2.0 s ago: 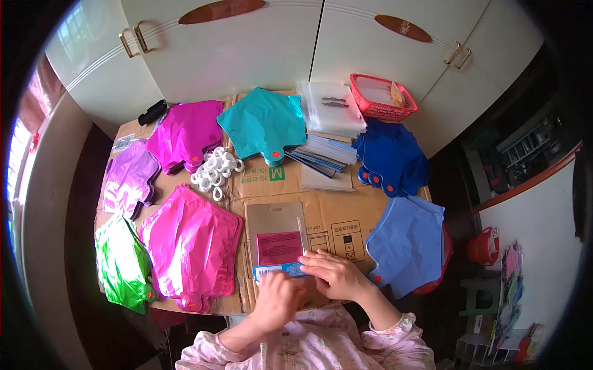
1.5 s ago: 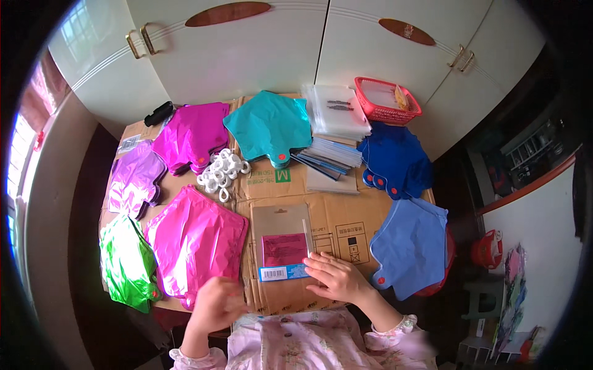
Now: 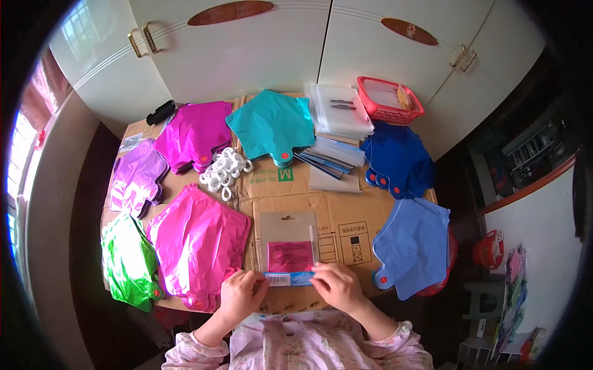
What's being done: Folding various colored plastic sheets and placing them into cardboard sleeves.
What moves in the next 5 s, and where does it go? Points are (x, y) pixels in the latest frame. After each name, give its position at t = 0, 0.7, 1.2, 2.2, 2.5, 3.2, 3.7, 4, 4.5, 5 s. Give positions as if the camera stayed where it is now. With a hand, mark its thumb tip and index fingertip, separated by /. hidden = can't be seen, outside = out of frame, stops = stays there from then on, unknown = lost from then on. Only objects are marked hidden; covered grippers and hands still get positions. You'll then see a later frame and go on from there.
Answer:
clear packet with folded pink balloons: (289, 250) (293, 249) (299, 256) hidden hidden hidden hidden hidden hidden hidden
pink foil star balloon: (199, 244) (199, 244) (199, 244) (199, 244) (199, 244) (199, 244) (193, 245) (196, 241) (201, 236) (254, 166)
left hand: (267, 280)/(261, 280) (274, 279)/(264, 278) (284, 284)/(277, 285) (237, 301)/(248, 304) (187, 326)/(186, 321) (208, 318)/(208, 318) (177, 322)/(171, 320) (155, 302)/(153, 295) (186, 281)/(181, 262) (200, 289)/(183, 251)
right hand: (312, 282)/(316, 274) (312, 270)/(326, 246) (321, 288)/(322, 287) (431, 263)/(431, 260) (476, 259)/(478, 252) (187, 290)/(187, 282) (180, 282)/(186, 277) (180, 280)/(190, 274) (187, 258)/(188, 255) (300, 139)/(281, 136)

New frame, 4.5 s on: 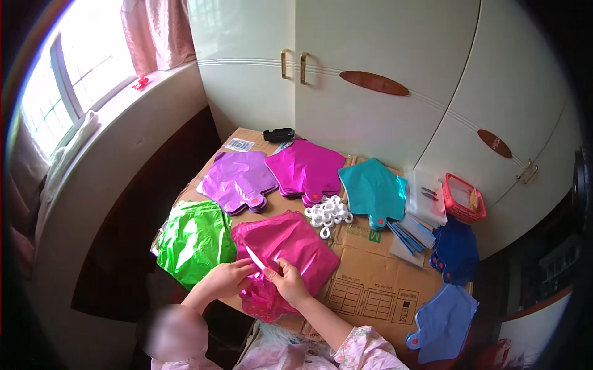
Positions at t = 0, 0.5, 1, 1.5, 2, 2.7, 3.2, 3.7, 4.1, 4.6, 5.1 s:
pink foil star balloon: (287, 255) (359, 220) (373, 292) (370, 292) (367, 292) (366, 298) stops
light blue foil star balloon: (445, 322) (445, 322) (445, 322) (445, 322) (445, 322) (445, 322) (445, 322) (449, 320) (479, 344) (484, 256) (458, 247)
left hand: (252, 285)/(255, 268) (258, 297)/(257, 259) (296, 261)/(299, 242) (339, 305)/(355, 289) (339, 305)/(357, 290) (389, 210)/(392, 198) (412, 302)/(420, 296) (409, 320)/(420, 317) (407, 328)/(421, 326) (438, 232)/(441, 224) (436, 218)/(437, 216)
right hand: (265, 268)/(264, 265) (404, 214)/(390, 206) (328, 333)/(334, 327) (351, 318)/(360, 308) (404, 257)/(404, 260) (412, 309)/(428, 300) (417, 322)/(419, 324) (424, 323)/(426, 327) (498, 360)/(498, 362) (456, 261)/(454, 257) (439, 254)/(438, 254)

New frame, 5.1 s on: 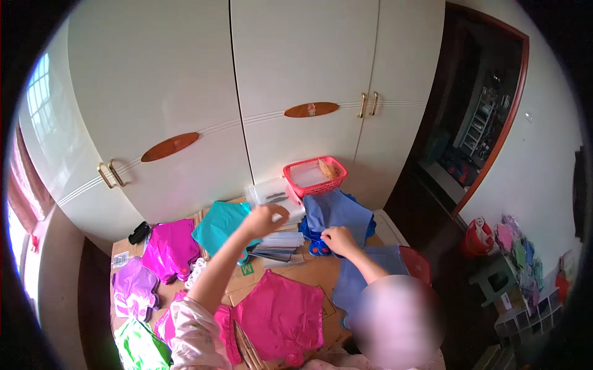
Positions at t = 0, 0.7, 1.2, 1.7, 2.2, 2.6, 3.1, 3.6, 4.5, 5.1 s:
light blue foil star balloon: (337, 216) (338, 214) (299, 206) (252, 196) (230, 224) (228, 224) (228, 224) (208, 231) (176, 244) (175, 243)
dark blue foil star balloon: (313, 235) (325, 235) (365, 187) (208, 193) (188, 230) (184, 231) (184, 232) (163, 243) (135, 259) (135, 249)
teal foil star balloon: (222, 228) (222, 228) (222, 228) (222, 228) (222, 228) (222, 228) (228, 250) (230, 181) hidden hidden
magenta foil star balloon: (170, 249) (170, 249) (170, 249) (170, 249) (170, 249) (170, 249) (170, 249) (170, 249) (163, 258) (158, 263)
left hand: (284, 220)/(286, 216) (313, 244)/(317, 235) (317, 250)/(322, 242) (230, 248)/(228, 240) (211, 257)/(211, 251) (213, 253)/(212, 251) (216, 258)/(218, 253) (228, 256)/(231, 248) (165, 293)/(162, 290) (168, 273)/(166, 272)
right hand: (321, 236)/(323, 236) (323, 231)/(328, 231) (390, 179)/(396, 177) (232, 226)/(234, 225) (227, 255)/(227, 252) (224, 250)/(227, 245) (223, 247)/(229, 243) (252, 183)/(254, 183) (173, 273)/(175, 270) (170, 268)/(175, 264)

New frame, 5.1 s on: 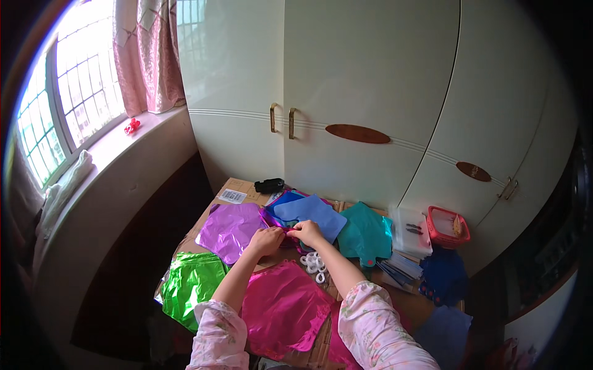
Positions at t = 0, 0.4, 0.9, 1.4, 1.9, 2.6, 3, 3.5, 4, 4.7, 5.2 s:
light blue foil star balloon: (313, 216) (324, 209) (340, 197) (262, 191) (248, 229) (247, 227) (249, 226) (262, 220) (248, 226) (233, 250) (219, 273)
dark blue foil star balloon: (284, 201) (273, 195) (257, 186) (239, 176) (209, 222) (208, 222) (211, 219) (226, 211) (209, 221) (192, 243) (177, 263)
teal foil star balloon: hidden hidden (346, 124) hidden hidden (212, 242) (211, 238) (214, 221) (214, 243) hidden hidden
magenta foil star balloon: (278, 222) (323, 187) (327, 149) hidden hidden (219, 208) (221, 208) (220, 208) (219, 208) hidden hidden
lilac foil star balloon: (230, 228) (230, 228) (230, 228) (230, 228) (230, 228) (230, 228) (230, 228) (227, 237) (225, 248) (271, 179) hidden
left hand: (283, 236)/(280, 234) (286, 243)/(280, 234) (288, 243)/(284, 234) (242, 241)/(237, 234) (219, 257)/(213, 250) (220, 258)/(220, 252) (224, 258)/(222, 252) (230, 256)/(217, 237) (233, 258)/(220, 247) (234, 258)/(220, 235) (201, 284)/(196, 262)
right hand: (288, 233)/(293, 232) (345, 190)/(343, 196) (363, 146)/(361, 143) (245, 217)/(250, 216) (237, 264)/(240, 260) (233, 250)/(235, 246) (233, 249)/(236, 247) (241, 240)/(244, 239) (234, 250)/(235, 247) (293, 180)/(299, 178) (206, 307)/(210, 306)

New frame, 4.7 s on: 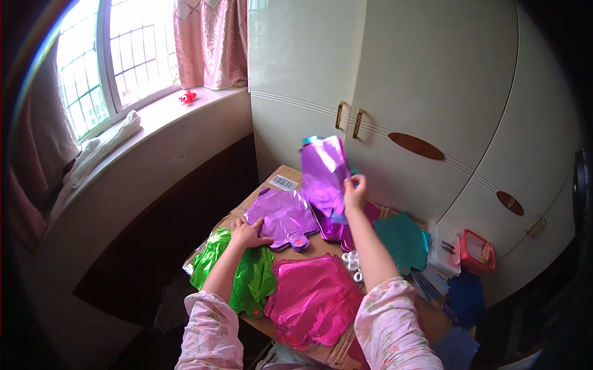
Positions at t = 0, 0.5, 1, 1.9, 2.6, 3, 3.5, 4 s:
light blue foil star balloon: (276, 235) (260, 254) (261, 277) (259, 274) (263, 271) (348, 293) (442, 340) (390, 345)
dark blue foil star balloon: (236, 220) (218, 237) (209, 267) (207, 264) (219, 255) (287, 284) (414, 313) (362, 312)
lilac foil star balloon: (324, 174) hidden hidden hidden hidden (358, 300) hidden hidden
green foil star balloon: (239, 273) (239, 273) (239, 273) (239, 273) (220, 300) (353, 230) (465, 314) hidden
left hand: (273, 243)/(262, 218) (234, 262)/(232, 240) (223, 261)/(223, 246) (219, 313)/(222, 305) (214, 297)/(198, 282) (213, 296)/(197, 280) (350, 363)/(356, 330) (342, 349)/(348, 345)
right hand: (347, 178)/(352, 177) (238, 286)/(242, 286) (237, 314)/(240, 313) (231, 305)/(234, 299) (236, 294)/(238, 287) (383, 223)/(382, 215) (387, 367)/(392, 368) outside/(352, 368)

